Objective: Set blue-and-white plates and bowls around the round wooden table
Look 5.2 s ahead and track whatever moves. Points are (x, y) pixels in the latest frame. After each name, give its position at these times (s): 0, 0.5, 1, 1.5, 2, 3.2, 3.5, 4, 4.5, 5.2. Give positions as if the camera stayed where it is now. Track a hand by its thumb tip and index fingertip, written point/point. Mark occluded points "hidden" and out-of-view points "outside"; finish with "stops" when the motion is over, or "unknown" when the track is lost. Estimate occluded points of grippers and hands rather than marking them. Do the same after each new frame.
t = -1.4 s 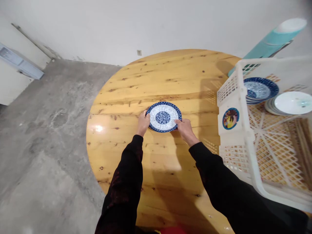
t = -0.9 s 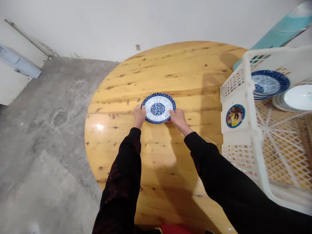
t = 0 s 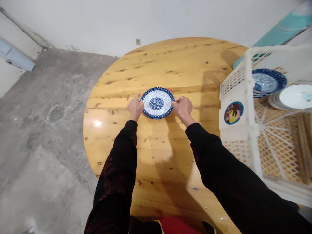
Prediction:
blue-and-white patterned plate: (157, 103) (160, 102) (161, 176) (156, 186) (158, 187) (152, 181) (151, 181) (152, 181) (155, 173) (153, 177)
left hand: (139, 103)/(141, 103) (134, 104)/(133, 106) (141, 169)/(139, 174) (137, 179)/(138, 180) (133, 179)/(135, 181) (134, 176)/(133, 181) (133, 173)/(131, 178) (135, 173)/(132, 178) unknown
right hand: (174, 105)/(173, 104) (182, 111)/(183, 115) (184, 182)/(186, 184) (176, 195)/(178, 197) (184, 200)/(182, 198) (169, 198)/(167, 201) (166, 197)/(164, 199) (169, 196)/(168, 196) (171, 188)/(169, 189) (177, 195)/(176, 195)

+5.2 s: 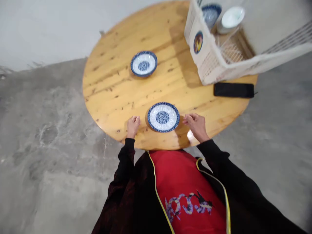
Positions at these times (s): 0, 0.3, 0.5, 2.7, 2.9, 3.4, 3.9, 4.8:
blue-and-white patterned plate: (144, 64) (144, 64) (144, 64) (144, 64) (144, 64) (144, 65) (144, 56) (101, 100)
left hand: (138, 117)/(140, 121) (134, 112)/(135, 115) (137, 115)/(138, 118) (124, 65)/(126, 66) (131, 62)/(133, 63) (133, 62)/(134, 63) (132, 55)/(132, 53) (96, 92)/(98, 91)
right hand: (185, 116)/(184, 118) (180, 113)/(179, 116) (178, 115)/(177, 116) (154, 72)/(153, 73) (155, 70)/(154, 72) (154, 71)/(156, 70) unknown

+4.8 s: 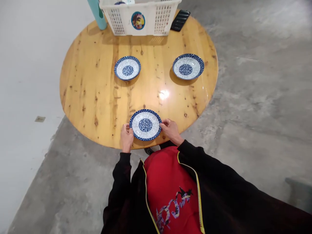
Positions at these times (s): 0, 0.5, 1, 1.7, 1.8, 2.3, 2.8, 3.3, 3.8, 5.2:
blue-and-white patterned plate: (146, 125) (144, 121) (142, 115) stops
left hand: (131, 128)/(131, 126) (129, 125)/(130, 123) (127, 120)/(128, 117) (126, 124)/(127, 124) (126, 128)/(126, 127) (127, 138)/(129, 137) (124, 152)/(125, 150) (124, 145)/(126, 145) (127, 123)/(128, 125) (129, 122)/(127, 125)
right hand: (160, 124)/(160, 125) (159, 120)/(158, 120) (156, 115)/(154, 115) (154, 117)/(155, 119) (156, 119)/(157, 121) (160, 128)/(162, 130) (159, 133)/(161, 135) (158, 127)/(161, 128) (154, 118)/(155, 119) (153, 120)/(154, 120)

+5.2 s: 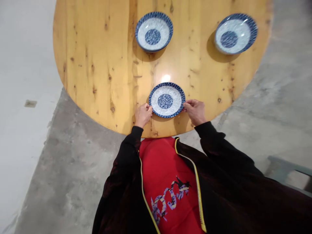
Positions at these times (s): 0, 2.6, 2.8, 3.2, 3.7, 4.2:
blue-and-white patterned plate: (154, 33) (134, 48) (115, 71) (93, 94) (97, 95) (92, 83)
left hand: (150, 108)/(149, 112) (111, 55)/(114, 60) (101, 73)/(101, 75) (84, 91)/(85, 89) (86, 91)/(89, 89) (82, 79)/(85, 77)
right hand: (181, 105)/(182, 105) (152, 59)/(152, 56) (136, 79)/(135, 76) (112, 104)/(116, 103) (113, 105)/(117, 106) (106, 98)/(108, 98)

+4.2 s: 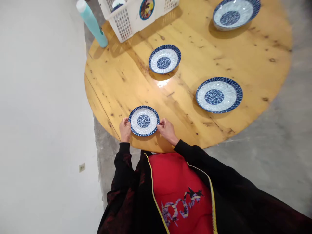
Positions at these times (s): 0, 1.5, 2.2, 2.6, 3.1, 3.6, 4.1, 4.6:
blue-and-white patterned plate: (144, 121) (139, 115) (140, 116) (142, 116) (144, 114) (143, 115) (138, 115) (140, 116)
left hand: (129, 123)/(131, 120) (126, 114)/(127, 112) unknown
right hand: (158, 126)/(159, 125) (154, 124)/(152, 125) (154, 123)/(153, 125) (156, 124)/(156, 125) (157, 123)/(156, 124) (157, 123)/(155, 124) (152, 123)/(151, 125) (155, 126)/(155, 130)

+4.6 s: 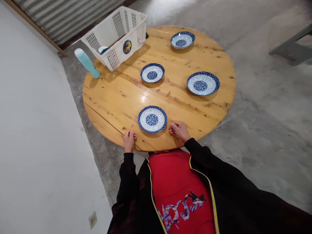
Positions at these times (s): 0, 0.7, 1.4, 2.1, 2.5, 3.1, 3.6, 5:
blue-and-white patterned plate: (153, 73) (153, 73) (153, 77) (124, 96) (107, 103) (107, 100) (108, 99) (107, 95)
left hand: (133, 130)/(133, 133) (132, 105)/(134, 106) (145, 84)/(146, 86) (116, 102)/(117, 104) (99, 107)/(98, 109) (98, 102)/(97, 104) (96, 104)/(97, 106) (102, 102)/(102, 102)
right hand: (169, 125)/(170, 127) (168, 90)/(168, 91) (164, 79)/(164, 78) (135, 98)/(134, 98) (118, 107)/(117, 108) (115, 105)/(114, 105) (113, 125)/(114, 126) (122, 130)/(121, 130)

